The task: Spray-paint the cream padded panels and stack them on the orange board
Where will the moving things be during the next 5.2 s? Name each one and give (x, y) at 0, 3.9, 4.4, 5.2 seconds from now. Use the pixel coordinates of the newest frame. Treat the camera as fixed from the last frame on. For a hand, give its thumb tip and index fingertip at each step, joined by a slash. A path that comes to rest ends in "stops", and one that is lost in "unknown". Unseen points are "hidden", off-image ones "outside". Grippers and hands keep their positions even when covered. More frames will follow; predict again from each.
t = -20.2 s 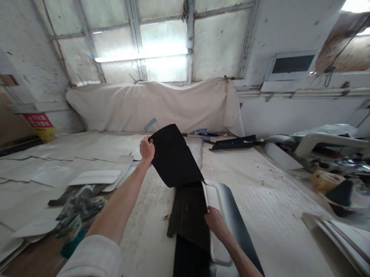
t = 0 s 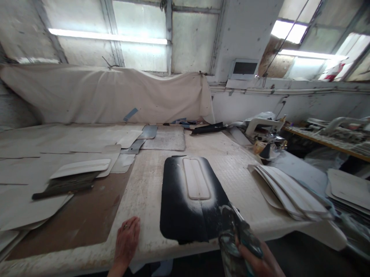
spray gun with green hose: (238, 239) (204, 175) (210, 185) (226, 206)
right hand: (237, 243)/(237, 239) (203, 172)/(204, 174) (211, 185)/(213, 187) (229, 211)/(228, 212)

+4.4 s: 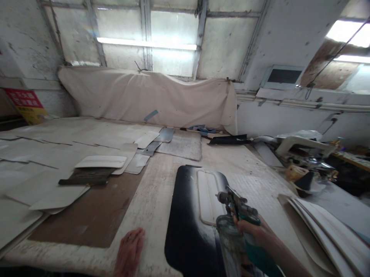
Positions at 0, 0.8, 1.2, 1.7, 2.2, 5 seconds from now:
spray gun with green hose: (237, 223) (262, 266) (273, 276) (244, 204) (257, 236) (102, 185)
right hand: (238, 223)/(240, 227) (268, 276)/(265, 276) outside (239, 189)/(238, 190) (263, 244)/(261, 243) (75, 209)/(99, 180)

